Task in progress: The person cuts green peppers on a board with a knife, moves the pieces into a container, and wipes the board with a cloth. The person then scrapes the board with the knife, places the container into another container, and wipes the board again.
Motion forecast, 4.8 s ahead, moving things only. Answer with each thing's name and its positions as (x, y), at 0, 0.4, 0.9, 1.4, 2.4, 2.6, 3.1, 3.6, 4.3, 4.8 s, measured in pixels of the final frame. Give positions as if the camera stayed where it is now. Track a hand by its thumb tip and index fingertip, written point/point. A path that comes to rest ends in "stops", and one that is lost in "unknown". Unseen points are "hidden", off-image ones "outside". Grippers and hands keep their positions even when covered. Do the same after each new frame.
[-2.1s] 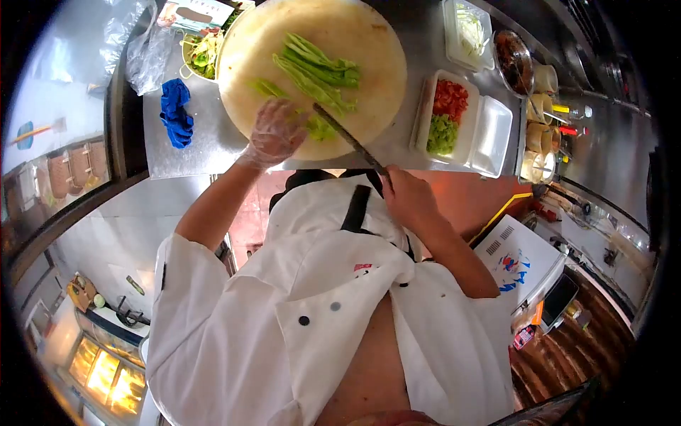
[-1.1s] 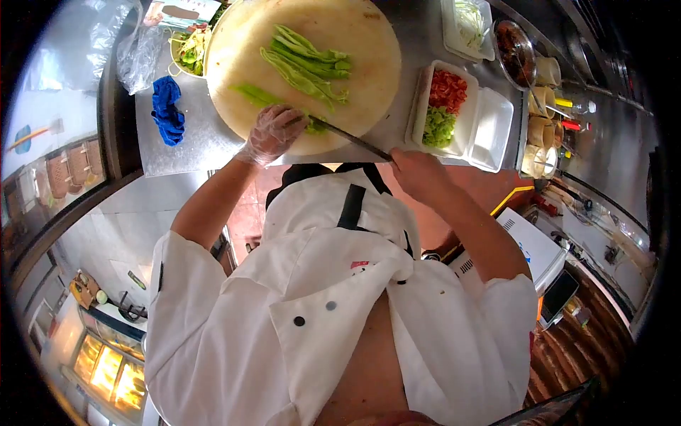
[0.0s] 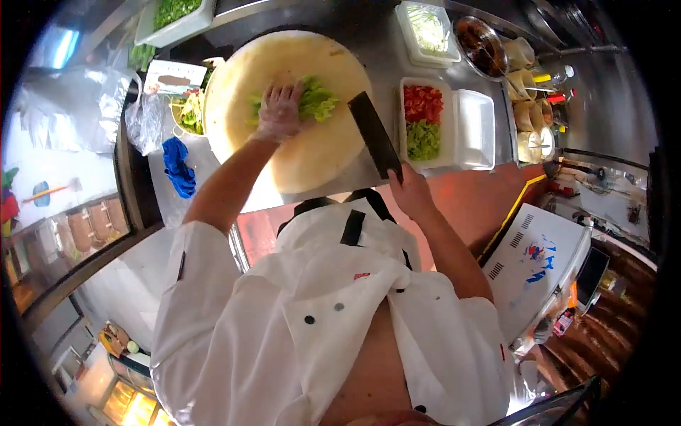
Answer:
cleaver with wooden handle: (376, 135) (343, 87) (337, 85) (319, 90) (319, 90) (310, 99) (306, 102) (296, 106) (291, 109) (282, 115)
left hand: (313, 124)/(302, 82) (316, 122)/(301, 78) (314, 119)/(304, 85) (316, 119)/(314, 96) (310, 122)/(310, 97) (306, 123)/(305, 99) (301, 123)/(300, 101) (294, 126)/(292, 107) (294, 147)/(293, 122) (287, 149)/(283, 124)
right hand: (391, 171)/(397, 171) (363, 121)/(369, 124) (356, 122)/(363, 126) (350, 131)/(354, 126) (346, 131)/(350, 125) (342, 147)/(343, 135) (335, 148)/(338, 139) (325, 149)/(329, 139) (319, 149)/(323, 140) (311, 153)/(316, 146)

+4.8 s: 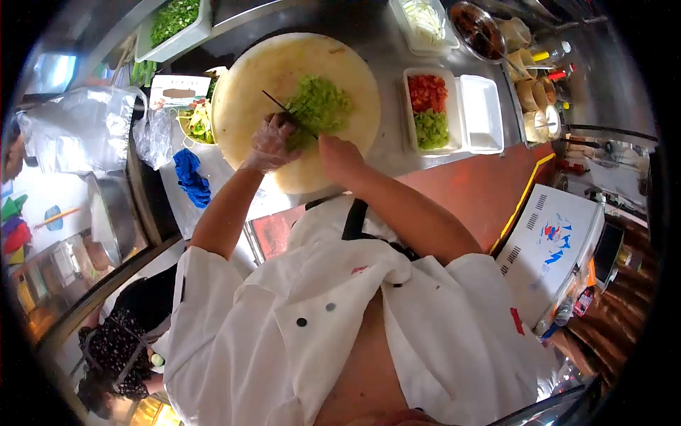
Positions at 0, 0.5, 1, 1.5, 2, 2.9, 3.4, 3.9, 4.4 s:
cleaver with wooden handle: (292, 116) (284, 122) (279, 128) (273, 132) (273, 145) (284, 147) (372, 90) (347, 117) (340, 125)
bunch of cut green peppers: (315, 109) (311, 112) (307, 112) (304, 115) (300, 120) (300, 120) (304, 115) (299, 102) (297, 101)
left hand: (300, 149)/(293, 125) (295, 154)/(288, 133) (292, 158)/(288, 139) (287, 165)/(284, 150) (281, 170)/(278, 160) (271, 180)/(267, 176) (312, 154)/(275, 131) (332, 143)/(305, 106) (341, 139)/(322, 112)
right hand: (324, 152)/(328, 144) (321, 157)/(323, 149) (317, 160)/(317, 152) (309, 161)/(312, 153) (312, 175)/(313, 167) (319, 172)/(327, 168) (384, 125)/(393, 125) (366, 147)/(371, 143) (346, 158)/(349, 158)

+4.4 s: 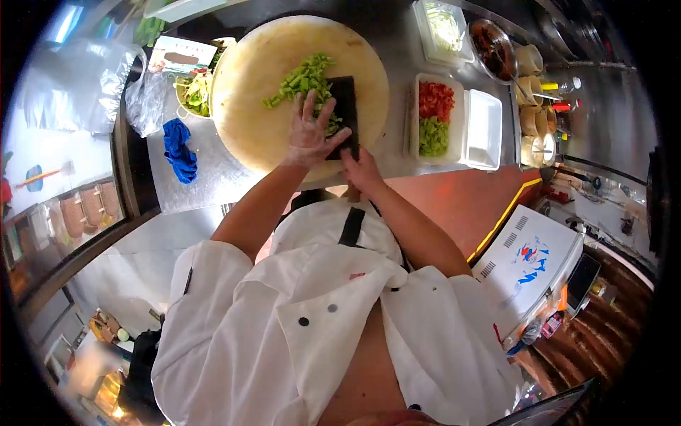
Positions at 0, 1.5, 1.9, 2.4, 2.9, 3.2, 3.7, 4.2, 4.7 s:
cleaver with wooden handle: (343, 117) (470, 190) (484, 193) (393, 129) (346, 87) (315, 92) (319, 109) (451, 145) (493, 170)
bunch of cut green peppers: (306, 85) (306, 78) (306, 78) (314, 82) (307, 85) (308, 87) (317, 97) (446, 123) (448, 135)
left hand: (345, 132)/(331, 101) (451, 137)/(444, 123) (400, 83)/(400, 71) (320, 94)/(322, 74) (315, 104)/(304, 66) (319, 91)/(308, 65) (332, 99)/(320, 84) (449, 126)/(435, 111) (451, 152)/(444, 129)
right hand: (344, 151)/(346, 153) (468, 212)/(468, 213) (481, 222)/(480, 224) (399, 161)/(401, 164) (352, 117)/(355, 119) (316, 124)/(322, 117) (320, 148)/(320, 144) (445, 174)/(448, 168) (485, 195)/(485, 196)

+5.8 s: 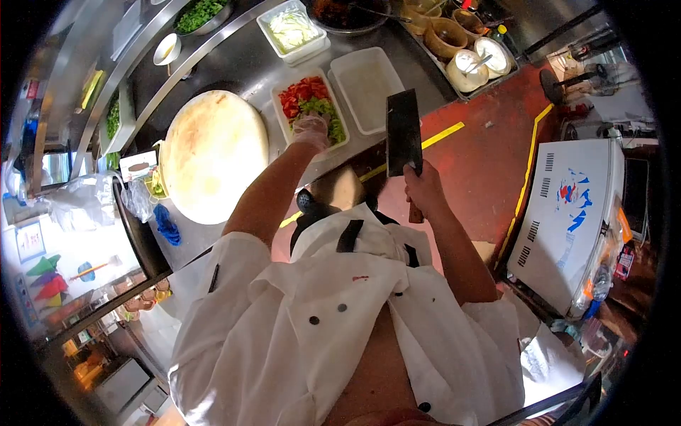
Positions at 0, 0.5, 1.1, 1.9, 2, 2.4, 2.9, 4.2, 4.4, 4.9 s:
cleaver with wooden handle: (404, 134) (402, 130) (369, 138) (344, 136) (350, 133) (381, 139) (406, 158) (214, 157) stops
left hand: (320, 137)/(319, 124) (309, 143)/(313, 122) (302, 114)/(303, 104) (316, 146)/(318, 126) (301, 146)/(302, 127) (304, 140)/(304, 130) (313, 125)/(317, 108) (198, 192)/(202, 188) (230, 179)/(235, 173) (306, 165)/(308, 152)
right hand: (407, 166)/(408, 172) (403, 163)/(406, 166) (378, 168)/(385, 171) (351, 167)/(360, 165) (358, 167)/(367, 164) (384, 174)/(389, 179) (408, 194)/(411, 199) (243, 177)/(239, 164) (288, 185)/(291, 175) (351, 218)/(357, 212)

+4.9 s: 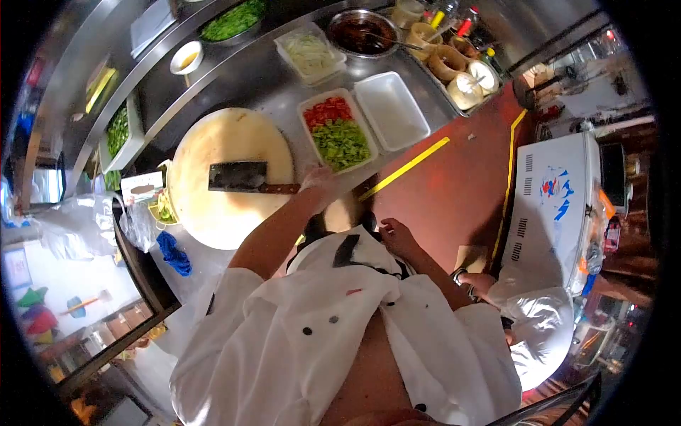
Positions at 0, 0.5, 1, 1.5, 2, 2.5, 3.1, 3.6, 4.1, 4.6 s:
bunch of cut green peppers: (342, 144) (312, 174) (337, 171) hidden hidden hidden hidden hidden hidden hidden
white clamshell container with red and green peppers: (360, 121) (319, 156) (343, 153) (340, 141) (339, 143) (338, 143) (335, 146) (332, 146) (341, 151) (379, 117)
empty white foam container: hidden (390, 110) (390, 110) (390, 110) (390, 110) (390, 110) (390, 110) (389, 111) (402, 128) (472, 168)
left hand: (330, 183)/(330, 171) (298, 201)/(296, 196) (316, 196)/(315, 198) (324, 176)/(335, 175) (308, 206)/(314, 205) (333, 159)/(315, 156) (328, 154)/(314, 156) (318, 154)/(309, 156) (324, 160)/(314, 161) (362, 134)/(357, 130)
right hand: (382, 228)/(384, 223) (375, 169)/(377, 178) (395, 166)/(396, 171) (353, 186)/(358, 181) (344, 192)/(343, 184) (374, 177)/(377, 157) (345, 149)/(357, 130) (410, 133)/(422, 138) (425, 148)/(421, 145) (487, 199)/(483, 190)

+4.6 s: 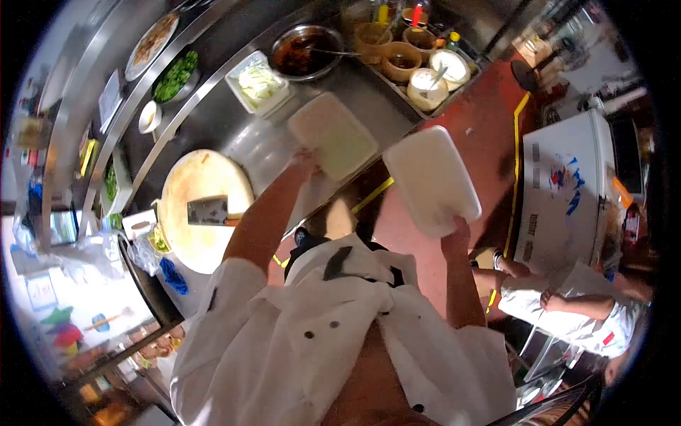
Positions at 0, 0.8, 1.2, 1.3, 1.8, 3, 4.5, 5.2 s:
cleaver with wooden handle: (210, 211) (210, 211) (210, 211) (209, 211) (212, 213) (174, 208) (260, 232) (209, 236)
white clamshell container with red and green peppers: (333, 136) (355, 112) stops
empty white foam container: (432, 181) (290, 175) (281, 177) stops
blue cloth: (173, 276) (173, 276) (173, 276) (173, 276) (177, 276) (185, 285) (190, 286) (183, 287)
left hand: (318, 156)/(316, 152) (245, 292)/(249, 292) (207, 294)/(212, 295) (201, 291)/(201, 288) (177, 277)/(171, 267) (185, 286)/(178, 279) (189, 285)/(182, 280) (191, 295)/(181, 283)
right hand: (453, 215)/(452, 203) (318, 185)/(318, 183) (237, 236)/(224, 223) (234, 232)/(219, 220) (226, 234)/(217, 217) (180, 217)/(182, 211) (264, 258)/(269, 262) (210, 262)/(215, 265)

